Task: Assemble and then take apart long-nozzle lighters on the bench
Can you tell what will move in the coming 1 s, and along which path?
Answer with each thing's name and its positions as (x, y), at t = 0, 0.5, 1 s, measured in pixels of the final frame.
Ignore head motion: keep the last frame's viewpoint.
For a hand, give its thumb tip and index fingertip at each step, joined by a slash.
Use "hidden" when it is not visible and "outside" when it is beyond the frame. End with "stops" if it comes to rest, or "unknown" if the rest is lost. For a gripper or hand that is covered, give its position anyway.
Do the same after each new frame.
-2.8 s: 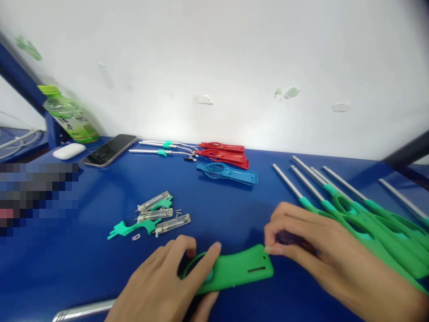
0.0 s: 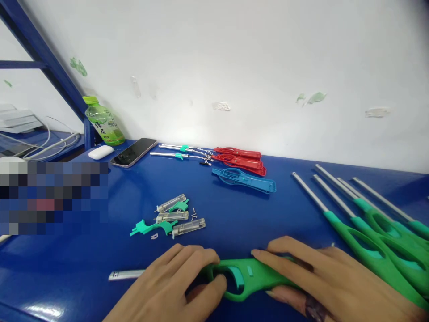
dark-handled screwdriver: (315, 308) (305, 299) (300, 289)
left hand: (211, 281)/(223, 284) (207, 303)/(223, 282) (194, 271)/(222, 271)
right hand: (285, 286)/(253, 257) (278, 293)/(258, 263) (269, 291)/(259, 265)

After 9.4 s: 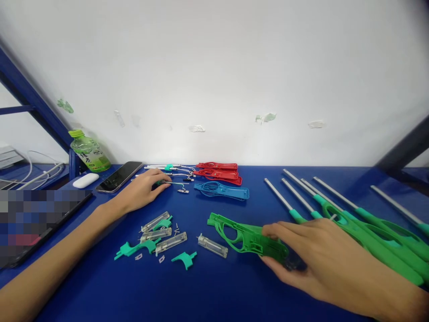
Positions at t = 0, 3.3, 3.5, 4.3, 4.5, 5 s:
green lighter body: (249, 239) hidden (248, 237) (248, 227) (247, 227) (245, 230)
metal nozzle with teal collar and wires: (161, 182) (153, 180) (152, 180) (161, 180) stops
clear gas tank: (212, 246) (212, 246) (212, 246) (214, 246) (205, 245) (177, 235)
dark-handled screwdriver: (295, 260) hidden (289, 258) (288, 243) (287, 243) (282, 244)
left hand: (172, 186)/(172, 183) (178, 190)/(183, 186) (178, 189)/(182, 186) (214, 261)/(223, 253) (203, 250)/(210, 250) (173, 240)/(183, 238)

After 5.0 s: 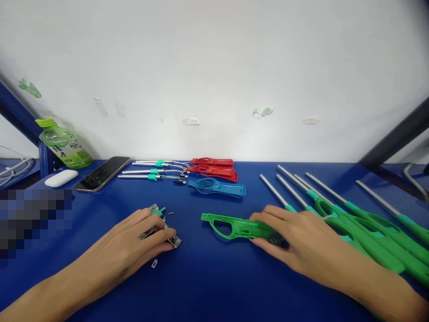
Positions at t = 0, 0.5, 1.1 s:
green lighter body: (241, 227) (245, 228) (224, 205)
green lighter cover half: (241, 232) (244, 232) (223, 210)
dark-handled screwdriver: (279, 240) (277, 236) (289, 227)
left hand: (166, 243)/(177, 239) (225, 244)/(238, 213) (207, 212)/(216, 199)
right hand: (255, 234)/(249, 222) (256, 234)/(251, 224) (261, 217)/(258, 209)

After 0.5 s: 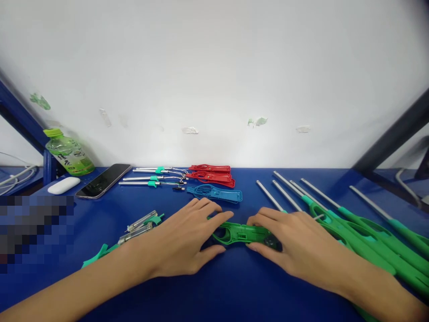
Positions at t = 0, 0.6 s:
green lighter body: (241, 233) (222, 211)
green lighter cover half: (241, 238) (221, 216)
dark-handled screwdriver: (273, 241) (283, 232)
left hand: (222, 249)/(235, 218) (205, 218)/(214, 204)
right hand: (252, 240)/(248, 230) (257, 222)/(254, 214)

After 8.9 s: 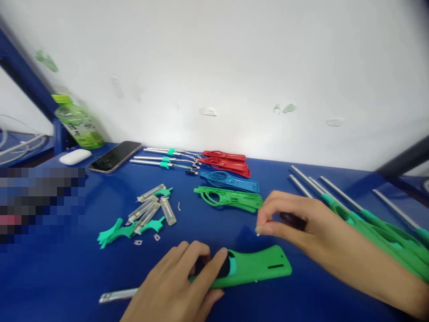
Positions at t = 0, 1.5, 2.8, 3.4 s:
green lighter body: (245, 267) (248, 272) (233, 269) (239, 272)
dark-handled screwdriver: (294, 221) (342, 232) (314, 231) (297, 272)
left hand: (210, 283)/(224, 253) (202, 307)/(212, 267) (191, 279)/(215, 265) (199, 273)/(212, 266)
right hand: (253, 223)/(259, 233) (259, 300)/(257, 265) (262, 276)/(242, 258) (259, 284)/(240, 250)

